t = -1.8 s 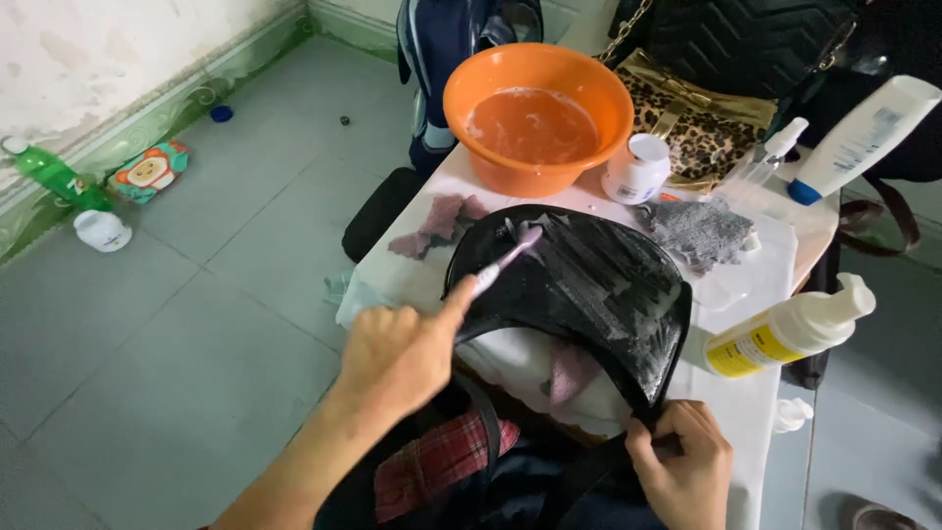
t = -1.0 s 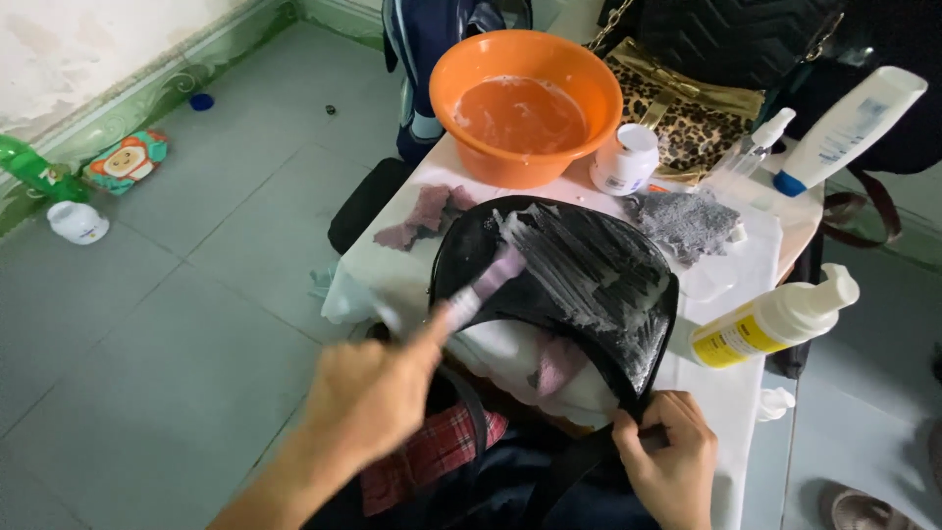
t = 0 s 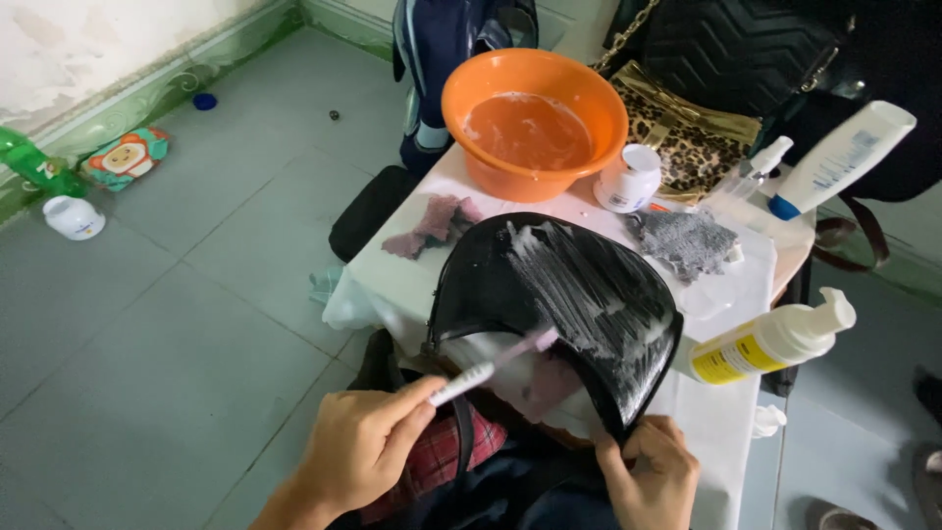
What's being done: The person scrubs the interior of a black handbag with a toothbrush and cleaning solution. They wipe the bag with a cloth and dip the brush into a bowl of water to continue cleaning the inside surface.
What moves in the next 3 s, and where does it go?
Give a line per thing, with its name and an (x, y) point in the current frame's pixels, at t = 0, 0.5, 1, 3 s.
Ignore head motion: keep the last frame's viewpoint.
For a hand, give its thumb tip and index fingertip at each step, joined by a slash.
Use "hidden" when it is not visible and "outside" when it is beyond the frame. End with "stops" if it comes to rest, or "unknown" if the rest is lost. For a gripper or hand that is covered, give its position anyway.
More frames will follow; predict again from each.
pink and white toothbrush: (489, 368) (490, 380) (500, 403) (419, 274)
black crescent handbag: (562, 291) (540, 297) stops
left hand: (425, 407)/(443, 379) (441, 429)/(457, 393) (438, 428)/(460, 414) (381, 329)/(398, 293)
right hand: (602, 436)/(631, 470) (540, 416)/(540, 476) (524, 410)/(526, 476) unknown

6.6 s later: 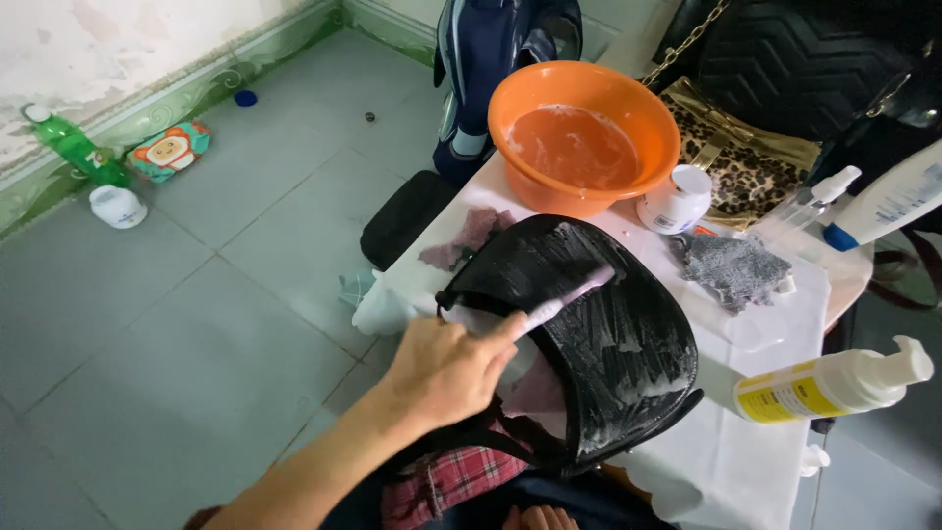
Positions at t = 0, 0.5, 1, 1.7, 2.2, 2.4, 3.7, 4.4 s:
pink and white toothbrush: (555, 306) (534, 293) (591, 385) (553, 398) (552, 413) (490, 335) (569, 375) (639, 317)
left hand: (510, 350)/(538, 316) (492, 351)/(516, 313) (531, 412)/(553, 393) (492, 427)/(510, 419) (488, 453)/(514, 427) (442, 383)/(453, 353) (526, 388)/(496, 412) (580, 297)/(608, 297)

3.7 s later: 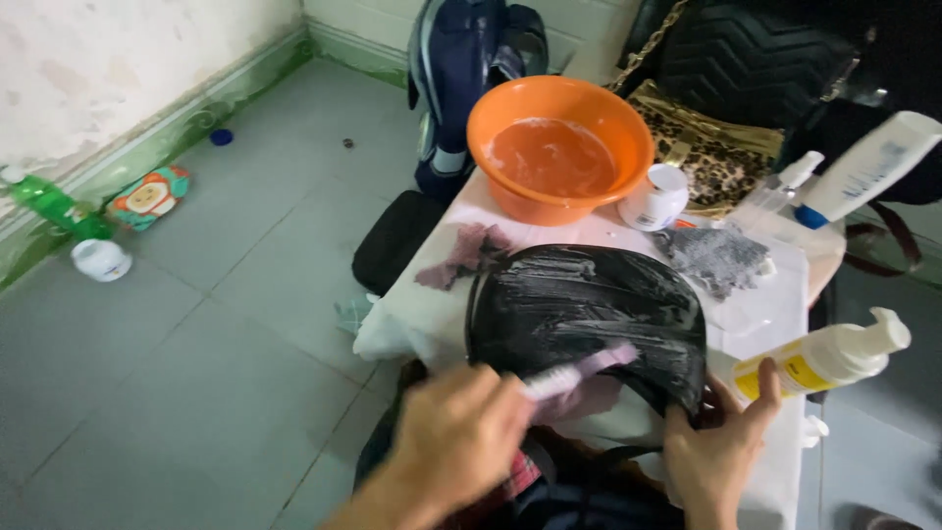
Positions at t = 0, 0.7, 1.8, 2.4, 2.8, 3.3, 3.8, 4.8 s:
pink and white toothbrush: (567, 377) (626, 314) (621, 288) (629, 379) (568, 370) (630, 415) (595, 402) (437, 351)
left hand: (528, 393)/(501, 420) (569, 301)/(595, 298) (558, 276)/(591, 273) (545, 382)/(596, 365) (533, 420)/(539, 379) (603, 463)/(610, 433) (559, 462)/(568, 409) (389, 403)/(408, 363)
right hand: (679, 403)/(764, 363) (683, 411)/(732, 372) (683, 408)/(731, 367) (680, 406)/(730, 365) (685, 412)/(741, 366) (684, 407)/(740, 365) (664, 440)/(767, 409) (678, 415)/(779, 384)

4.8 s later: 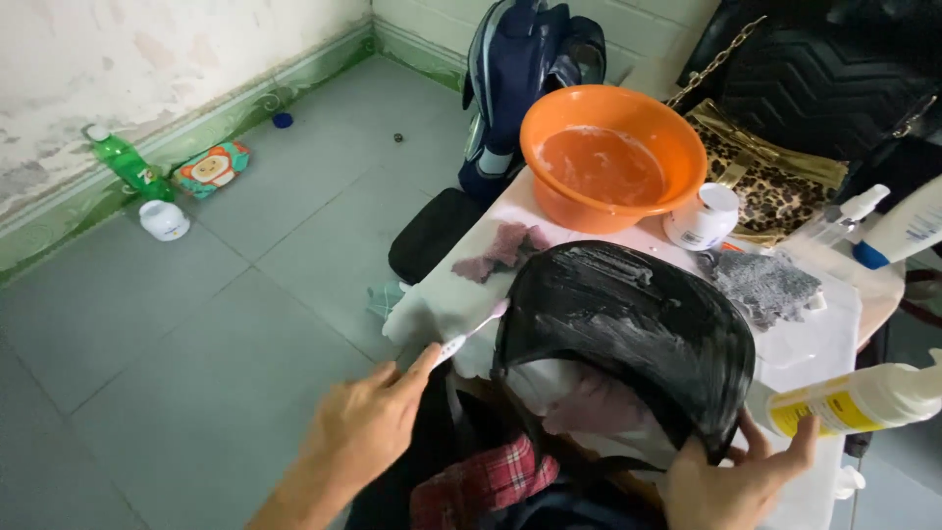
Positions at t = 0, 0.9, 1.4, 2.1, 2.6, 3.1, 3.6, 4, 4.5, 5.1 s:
pink and white toothbrush: (462, 340) (570, 283) (522, 353) (533, 364) (547, 369) (539, 410) (529, 435) (487, 378) (492, 405) (533, 390)
black crescent handbag: (630, 321) (559, 317) (568, 316) (571, 313) stops
left hand: (410, 384)/(433, 348) (529, 251)/(535, 259) (482, 323)/(483, 336) (494, 323)/(507, 335) (515, 337)/(502, 345) (463, 370)/(513, 381) (462, 468)/(490, 436) (431, 421)/(451, 383) (422, 444)/(457, 410) (463, 410)/(492, 384)
right hand: (700, 437)/(813, 418) (681, 330)/(698, 254) (680, 330)/(731, 261) (675, 325)/(715, 266) (684, 325)/(721, 265) (675, 323)/(712, 272) (701, 337)/(739, 276) (711, 341)/(748, 281) (706, 338)/(743, 285) (705, 340)/(740, 285)

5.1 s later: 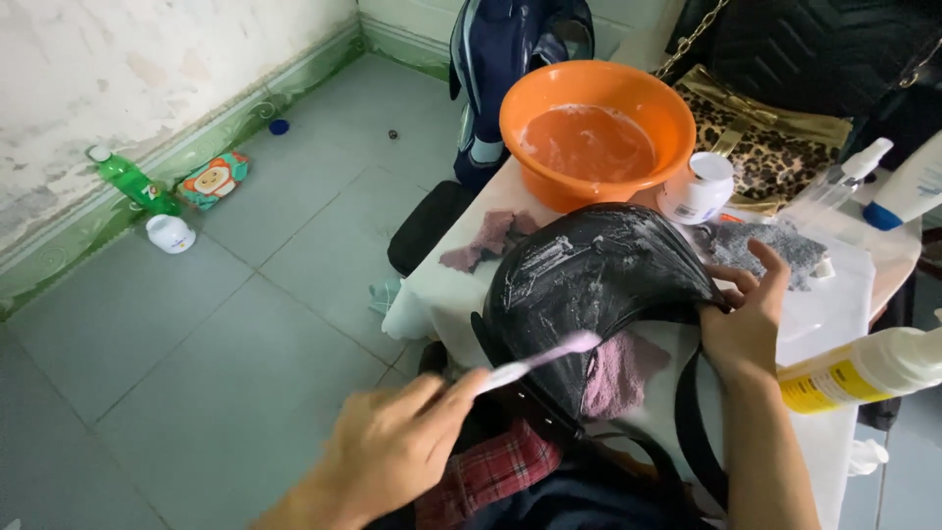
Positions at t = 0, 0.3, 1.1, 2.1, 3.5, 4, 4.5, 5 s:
pink and white toothbrush: (524, 367) (549, 258) (479, 273) (464, 331) (455, 342) (466, 335) (469, 319) (501, 282)
left hand: (454, 391)/(482, 364) (492, 233)/(507, 244) (414, 269)/(429, 274) (400, 351)/(429, 330) (400, 381)/(418, 351) (405, 371)/(426, 349) (415, 358)/(433, 328) (466, 305)/(466, 298)
right hand: (711, 309)/(745, 248) (687, 301)/(751, 245) (695, 300)/(757, 243) (697, 299)/(749, 244) (695, 302)/(743, 249) stops

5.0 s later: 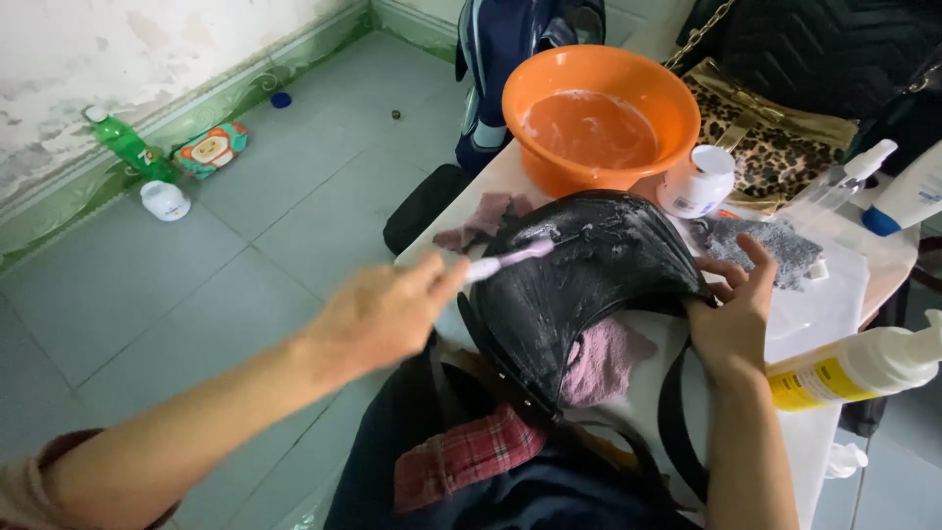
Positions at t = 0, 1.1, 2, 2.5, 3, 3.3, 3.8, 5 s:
pink and white toothbrush: (495, 264) (518, 231) (535, 125) (536, 109) (550, 94) (521, 110) (546, 105) (517, 278)
black crescent handbag: (559, 277) (561, 276) (564, 277) (565, 275) (563, 276) (571, 282) (646, 285) (632, 329)
left hand: (457, 285)/(458, 277) (458, 248)/(492, 234) (485, 138)/(515, 124) (536, 114)/(524, 85) (514, 84)/(535, 84) (487, 105)/(504, 109) (538, 108)/(524, 102) (440, 306)/(475, 281)
right hand: (693, 303)/(734, 241) (676, 292)/(739, 238) (688, 301)/(713, 239) (682, 289)/(718, 229) (683, 292)/(717, 231) (699, 301)/(697, 258) (812, 309)/(807, 286) (665, 406)/(696, 432)

